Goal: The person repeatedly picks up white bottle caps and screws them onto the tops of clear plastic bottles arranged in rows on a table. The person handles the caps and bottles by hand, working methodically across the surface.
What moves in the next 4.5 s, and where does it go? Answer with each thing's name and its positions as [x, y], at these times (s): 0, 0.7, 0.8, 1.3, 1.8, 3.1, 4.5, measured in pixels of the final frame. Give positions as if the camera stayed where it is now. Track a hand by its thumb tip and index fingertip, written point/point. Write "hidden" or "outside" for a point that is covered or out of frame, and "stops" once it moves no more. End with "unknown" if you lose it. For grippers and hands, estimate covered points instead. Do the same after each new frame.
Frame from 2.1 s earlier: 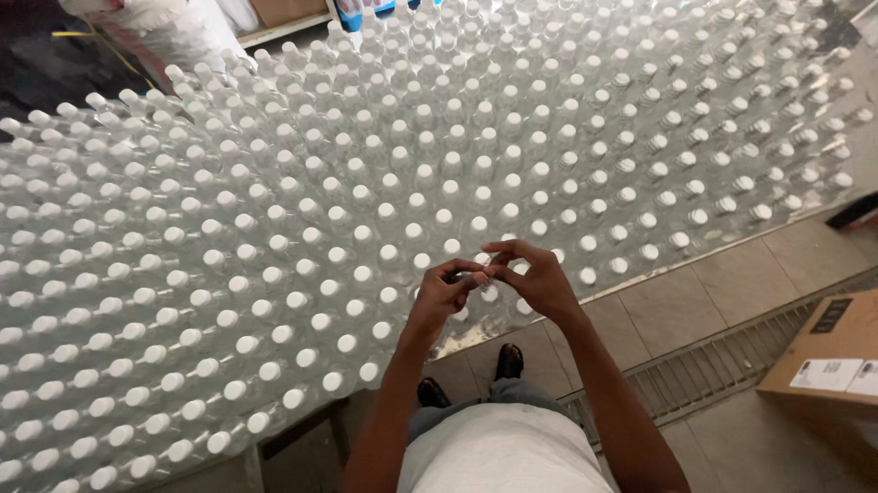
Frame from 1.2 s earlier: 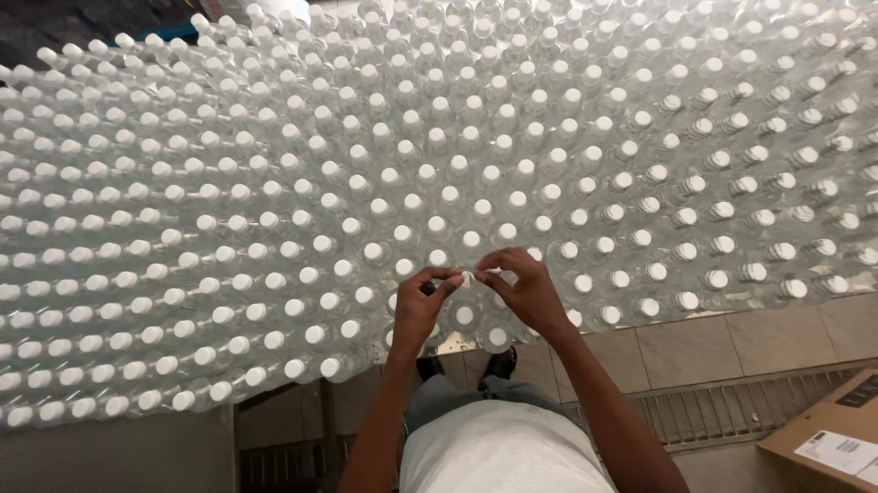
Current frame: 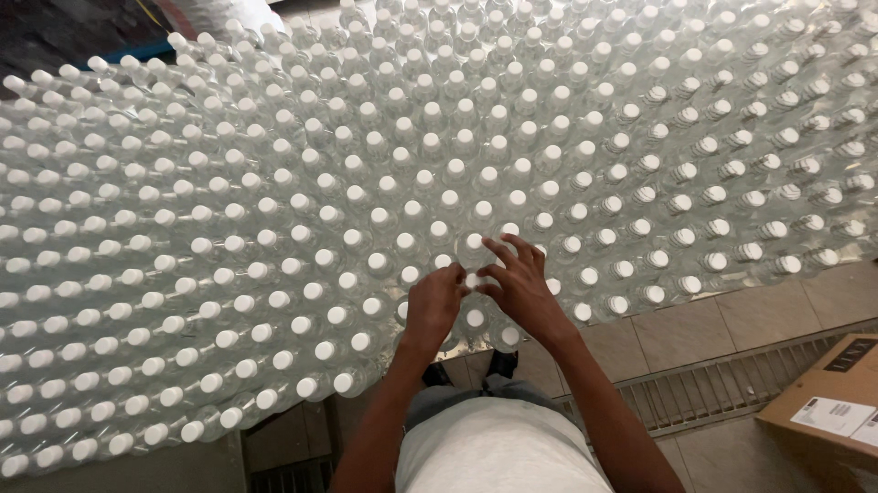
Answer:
dark bundle of plastic cap seals: hidden [445, 292] [448, 293] [450, 294] [450, 271] hidden hidden
clear plastic cap seal: hidden hidden hidden [475, 266] [486, 254] [471, 246] [471, 244]
left hand: [467, 290]/[461, 278] [438, 241]/[473, 254] [435, 240]/[481, 257] [454, 252]/[482, 270] [483, 264]/[481, 261] [467, 252]/[461, 247] [463, 257]/[457, 251]
right hand: [478, 290]/[481, 279] [468, 288]/[469, 272] [452, 296]/[457, 280] [486, 272]/[485, 263] [483, 265]/[492, 240] [481, 251]/[482, 247] [475, 257]/[481, 241]

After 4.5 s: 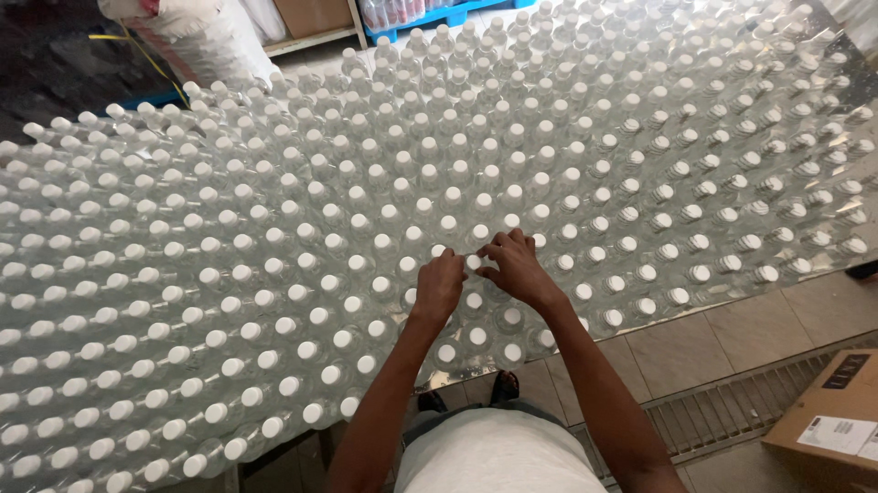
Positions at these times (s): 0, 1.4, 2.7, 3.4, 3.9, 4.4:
dark bundle of plastic cap seals: hidden [429, 309] hidden hidden hidden [480, 250]
clear plastic cap seal: hidden [458, 293] [523, 245] [509, 248] [509, 249] hidden
left hand: [466, 276]/[460, 271] [442, 275]/[459, 292] [525, 252]/[513, 248] [506, 257]/[500, 248] [506, 257]/[497, 248] [466, 202]/[503, 222]
right hand: [478, 275]/[483, 260] [467, 290]/[475, 282] [534, 244]/[530, 239] [520, 250]/[517, 243] [516, 257]/[518, 245] [491, 249]/[498, 237]

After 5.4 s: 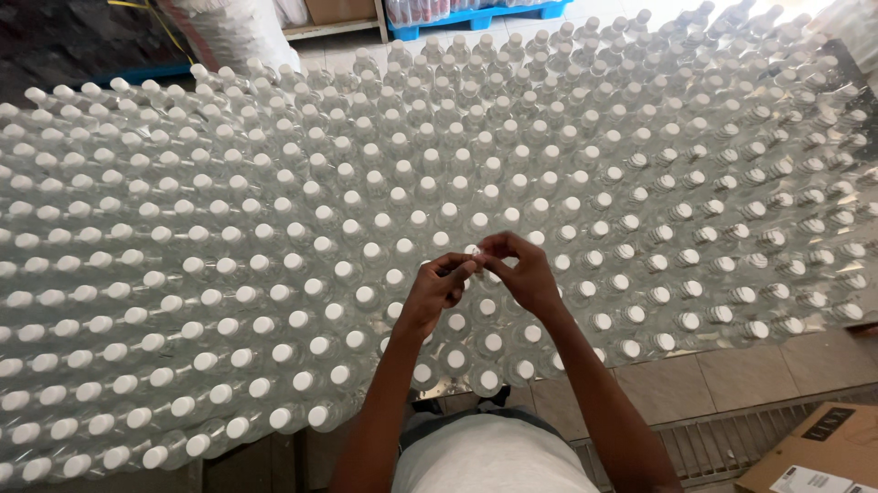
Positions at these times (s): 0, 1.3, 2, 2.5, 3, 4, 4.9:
dark bundle of plastic cap seals: [444, 273] [437, 258] hidden hidden hidden [433, 293] [482, 271]
clear plastic cap seal: hidden hidden hidden hidden hidden [445, 277] [520, 266]
left hand: [474, 262]/[479, 261] [463, 247]/[467, 242] [469, 249]/[465, 246] [472, 254]/[465, 250] [471, 260]/[464, 250] [432, 247]/[467, 266] [516, 262]/[513, 262]
right hand: [476, 260]/[482, 245] [479, 249]/[476, 241] [479, 256]/[476, 246] [482, 256]/[480, 249] [477, 259]/[477, 245] [449, 282]/[455, 278] [532, 264]/[537, 256]

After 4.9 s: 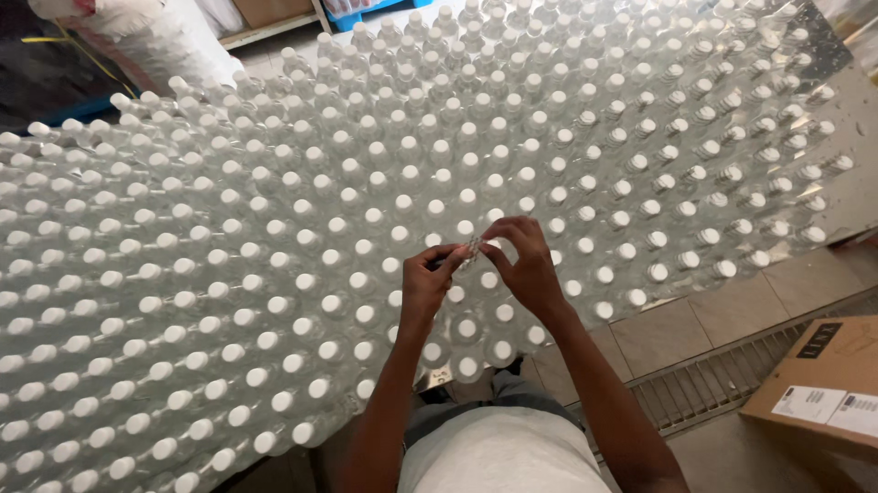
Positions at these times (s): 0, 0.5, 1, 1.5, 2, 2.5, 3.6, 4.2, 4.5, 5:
dark bundle of plastic cap seals: [434, 263] [479, 251] hidden hidden hidden [474, 224] [443, 259] [430, 244] stops
clear plastic cap seal: [471, 251] [507, 234] [504, 210] [501, 217] [497, 216] hidden hidden hidden hidden hidden
left hand: [466, 248]/[465, 248] [515, 242]/[500, 236] [508, 217]/[494, 213] [505, 223]/[494, 216] [493, 223]/[486, 216] [465, 172]/[496, 188] [447, 221]/[465, 228] [460, 226]/[460, 228] [461, 231]/[454, 217] [461, 229]/[455, 221]
right hand: [482, 247]/[485, 238] [511, 233]/[510, 219] [513, 213]/[511, 206] [510, 221]/[508, 213] [506, 222]/[507, 210] [492, 219]/[494, 204] [468, 228]/[472, 210] [467, 227]/[469, 211] [464, 221]/[465, 204] [465, 223]/[459, 209]

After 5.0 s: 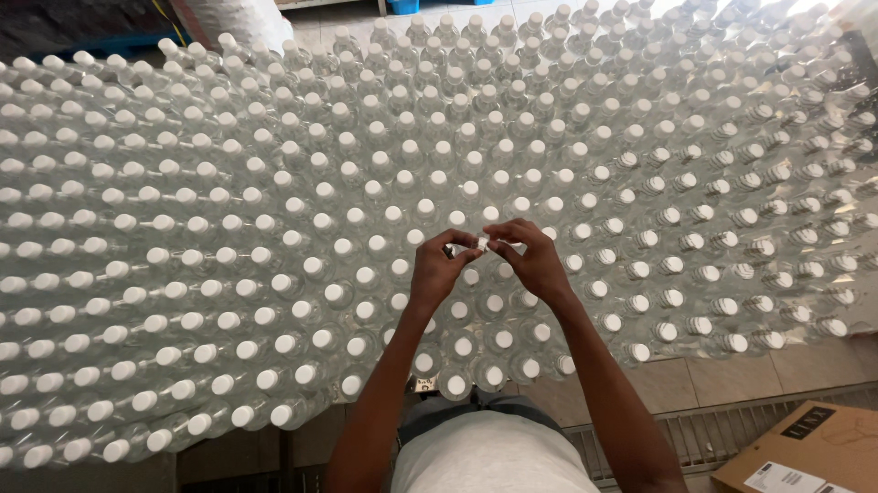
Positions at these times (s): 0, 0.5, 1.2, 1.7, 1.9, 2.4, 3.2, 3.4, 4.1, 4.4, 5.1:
dark bundle of plastic cap seals: [449, 252] hidden hidden hidden hidden [453, 268] [423, 298] [415, 299] [444, 290] [463, 277] [539, 230]
clear plastic cap seal: hidden hidden hidden hidden hidden hidden [452, 270] [448, 277] [481, 289] [497, 276] [576, 223]
left hand: [480, 250]/[476, 240] [480, 250]/[477, 243] [475, 257]/[481, 245] [474, 252]/[477, 233] [472, 252]/[475, 236] [451, 218]/[475, 222] [434, 251]/[461, 263] [425, 253]/[456, 270] [482, 290]/[478, 283] [502, 276]/[492, 272] [576, 233]/[566, 218]
right hand: [487, 246]/[484, 231] [491, 248]/[489, 240] [495, 257]/[491, 249] [491, 253]/[491, 238] [490, 255]/[492, 242] [483, 252]/[486, 236] [461, 264]/[464, 255] [457, 266]/[460, 256] [479, 300]/[485, 284] [500, 287]/[504, 275] [577, 226]/[580, 215]

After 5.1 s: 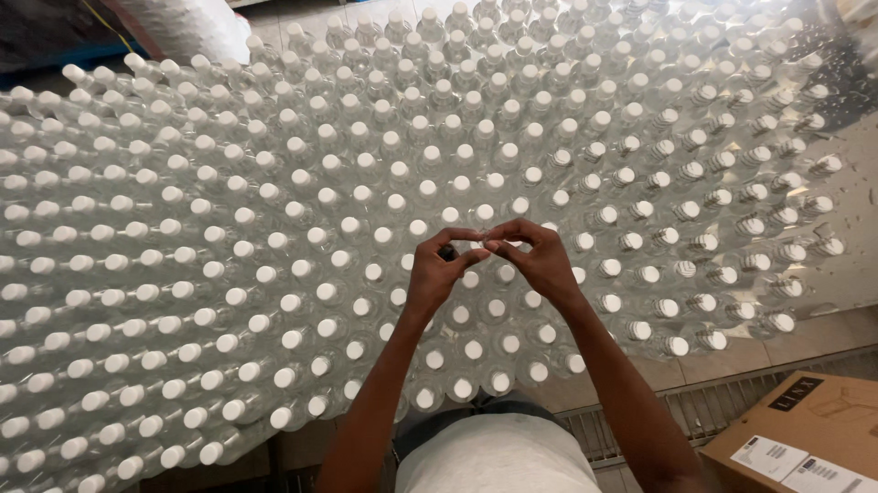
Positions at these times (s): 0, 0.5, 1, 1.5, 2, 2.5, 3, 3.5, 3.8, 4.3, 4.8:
dark bundle of plastic cap seals: [447, 252] [448, 243] [460, 258] [452, 266] [454, 274] [453, 274] [451, 276] [447, 273] [461, 230] hidden hidden
clear plastic cap seal: [484, 242] [490, 228] [492, 233] [481, 242] [479, 249] [480, 250] [473, 254] [492, 249] [490, 217] [491, 212] [487, 210]
left hand: [485, 253]/[476, 237] [483, 231]/[478, 221] [490, 245]/[491, 221] [479, 244]/[476, 242] [468, 254]/[465, 246] [474, 251]/[472, 245] [469, 256]/[465, 256] [486, 273]/[482, 243] [493, 232]/[491, 206] [488, 221]/[488, 204] [488, 219]/[486, 199]
right hand: [484, 246]/[488, 233] [496, 235]/[499, 224] [494, 234]/[497, 225] [488, 247]/[486, 244] [487, 252]/[489, 248] [481, 263]/[482, 260] [478, 266]/[480, 265] [502, 255]/[507, 246] [497, 225]/[497, 216] [501, 219]/[502, 213] [496, 221]/[500, 209]

